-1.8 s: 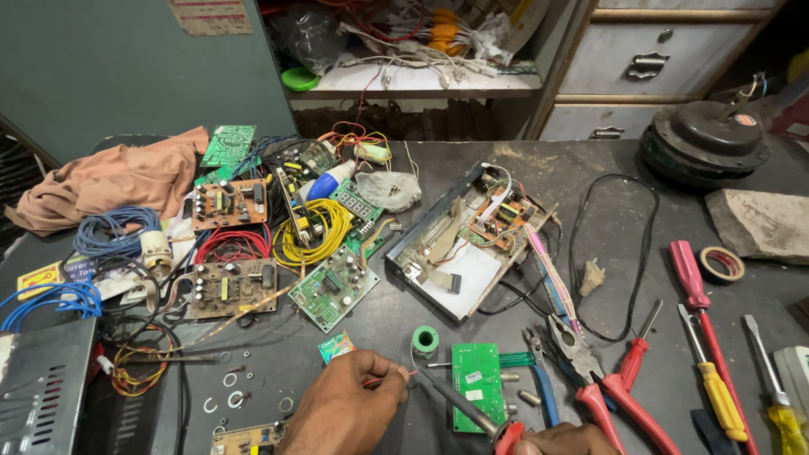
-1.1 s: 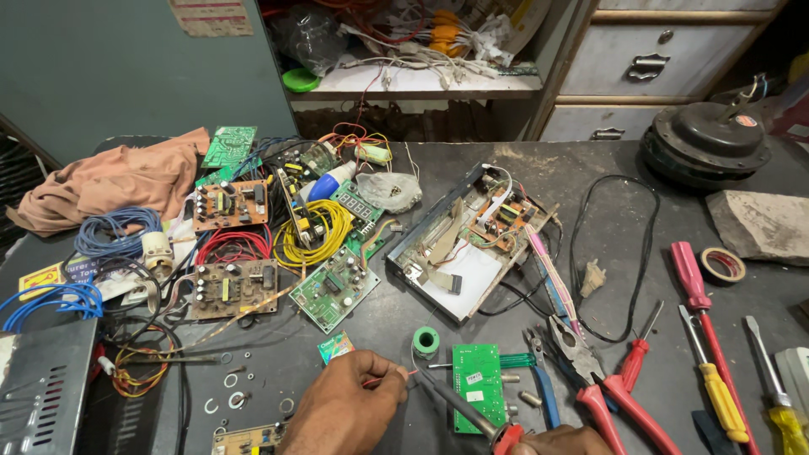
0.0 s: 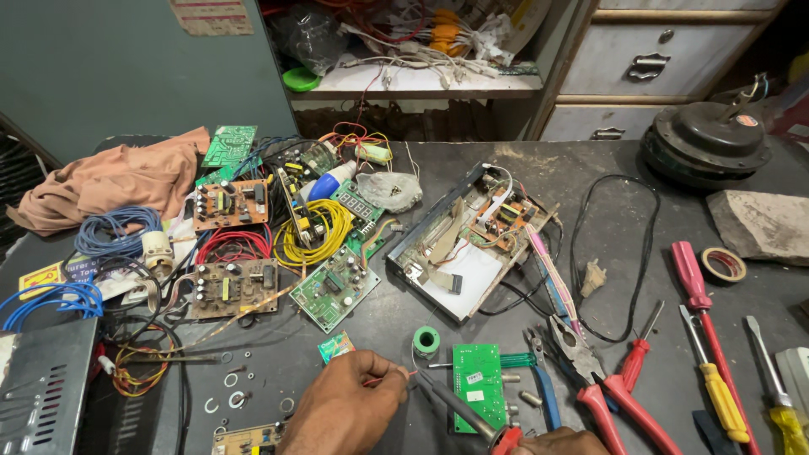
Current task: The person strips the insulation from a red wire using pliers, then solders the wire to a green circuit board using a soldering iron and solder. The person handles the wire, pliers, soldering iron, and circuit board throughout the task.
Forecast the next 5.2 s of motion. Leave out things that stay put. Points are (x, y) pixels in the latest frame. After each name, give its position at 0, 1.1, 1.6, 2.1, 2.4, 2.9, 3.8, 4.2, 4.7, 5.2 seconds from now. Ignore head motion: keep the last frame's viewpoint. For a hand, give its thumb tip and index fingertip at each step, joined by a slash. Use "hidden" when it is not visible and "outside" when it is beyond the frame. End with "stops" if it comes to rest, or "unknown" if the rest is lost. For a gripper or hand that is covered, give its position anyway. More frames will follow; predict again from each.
red-handled soldering iron: (504, 440) (504, 438) (502, 441) (502, 440) (501, 441) (525, 424) (607, 367) (611, 370) (624, 370) (637, 412)
thin red wire: (375, 382) (374, 383) (373, 383) (372, 383) (370, 384) (375, 385) (445, 376) (454, 381) stops
left hand: (400, 374)/(391, 386) (397, 375)/(392, 386) (396, 378)/(393, 386) (396, 377)/(392, 384) (397, 379)/(392, 383) (404, 378)/(391, 386) (481, 371)/(466, 370) (485, 378)/(474, 373) (491, 377)/(476, 371) (497, 373)/(479, 371)
right hand: (529, 426)/(540, 432) (531, 430)/(537, 435) (532, 430)/(537, 434) (531, 428)/(534, 432) (529, 426)/(531, 430) (538, 432)/(540, 438) (641, 370)/(639, 370) (643, 372)/(644, 370) (665, 379)/(660, 375) (670, 416)/(678, 423)

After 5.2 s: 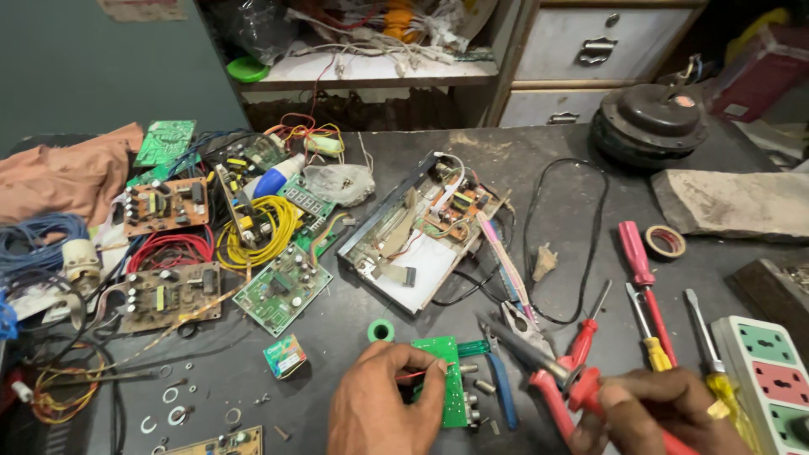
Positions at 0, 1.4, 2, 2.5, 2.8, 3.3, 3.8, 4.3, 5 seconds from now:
red-handled soldering iron: (583, 389) (551, 437) (551, 438) (547, 438) (542, 438) (535, 444) (532, 444) (587, 429) (576, 406)
right hand: (612, 391)/(619, 397) (594, 449)/outside (599, 442)/outside outside (555, 444)/outside (560, 438)/(575, 447) (561, 432)/(575, 435) (602, 423)/(622, 434) (602, 404)/(611, 415)

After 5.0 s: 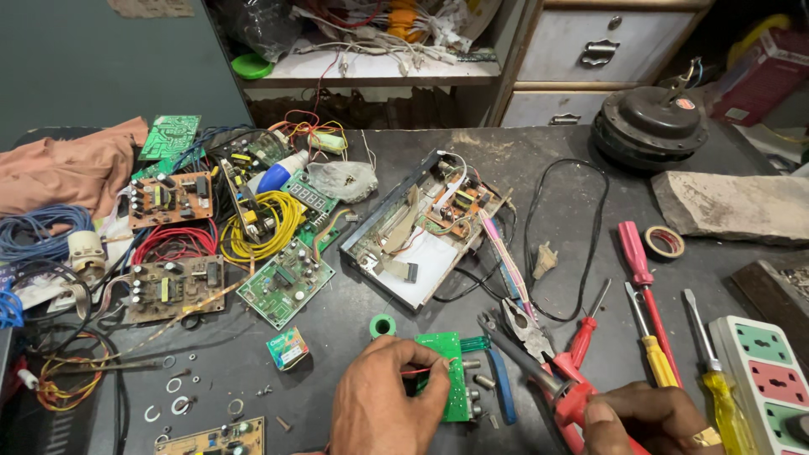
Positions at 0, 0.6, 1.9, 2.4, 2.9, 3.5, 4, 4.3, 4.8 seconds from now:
red-handled soldering iron: (573, 404) (558, 424) (543, 435) (539, 435) (529, 438) (525, 436) (577, 414) (560, 426) (562, 424)
right hand: (599, 402)/(607, 413) (576, 411)/(599, 432) (560, 426)/(580, 437) (538, 451)/outside (529, 432)/(552, 439) (536, 433)/(559, 445) (615, 426)/(628, 442) (575, 409)/(604, 431) (582, 418)/(598, 434)

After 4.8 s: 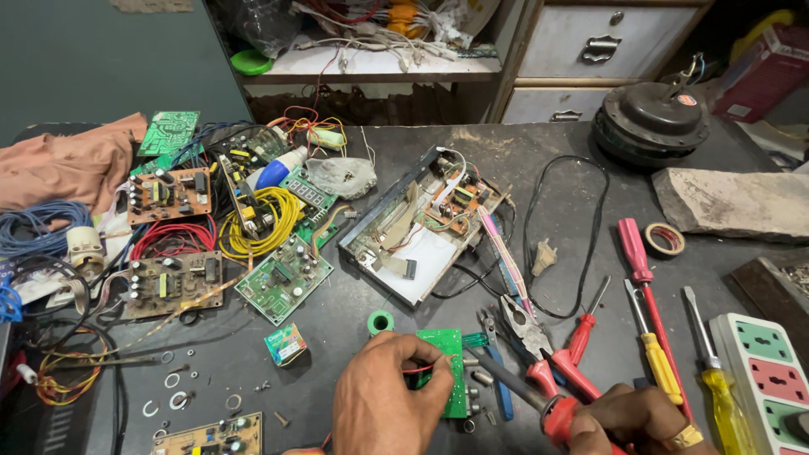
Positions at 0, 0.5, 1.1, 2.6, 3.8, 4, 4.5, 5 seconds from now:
red-handled soldering iron: (561, 417) (564, 417) (551, 425) (543, 427) (626, 373) (641, 358) (797, 245) (757, 230)
right hand: (581, 411)/(598, 427) (579, 414)/(600, 421) (567, 409)/(588, 426) (555, 413)/(565, 416) (659, 371)/(660, 390) (677, 351)/(678, 369) (808, 243)/(803, 244) (755, 242)/(761, 249)

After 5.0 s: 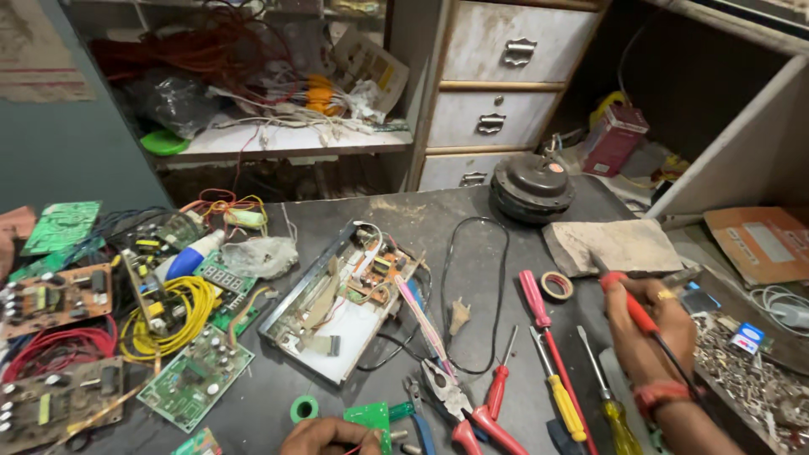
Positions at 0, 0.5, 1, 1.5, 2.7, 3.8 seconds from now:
red-handled soldering iron: (614, 284) (614, 300) (682, 318) (570, 416) outside outside
thin red wire: (351, 450) (352, 449) outside outside stops
left hand: (376, 429)/(360, 436) (377, 428)/(363, 431) (373, 442)/(359, 441) (371, 453)/outside stops
right hand: (614, 296)/(621, 300) (611, 283)/(615, 291) (700, 334)/(659, 333) (586, 416)/(580, 442) outside outside/(475, 437)

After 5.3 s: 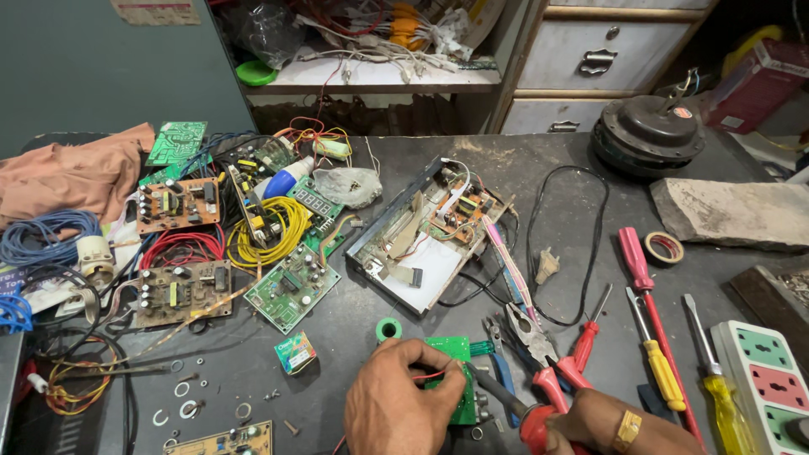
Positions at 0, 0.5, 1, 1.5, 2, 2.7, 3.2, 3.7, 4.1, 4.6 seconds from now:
red-handled soldering iron: (540, 427) (538, 432) (536, 433) (574, 415) (577, 410) outside outside outside (808, 269) (808, 269)
thin red wire: (429, 377) (427, 378) (426, 380) (426, 376) (424, 374) (413, 368) (453, 366) (416, 376) stops
right hand: (554, 436)/(551, 425) (562, 441)/(557, 430) (561, 425)/(573, 416) (598, 414)/(601, 418) (597, 408)/(603, 410) outside outside/(808, 282) outside (727, 298)/(714, 308) (568, 447)/(589, 374)

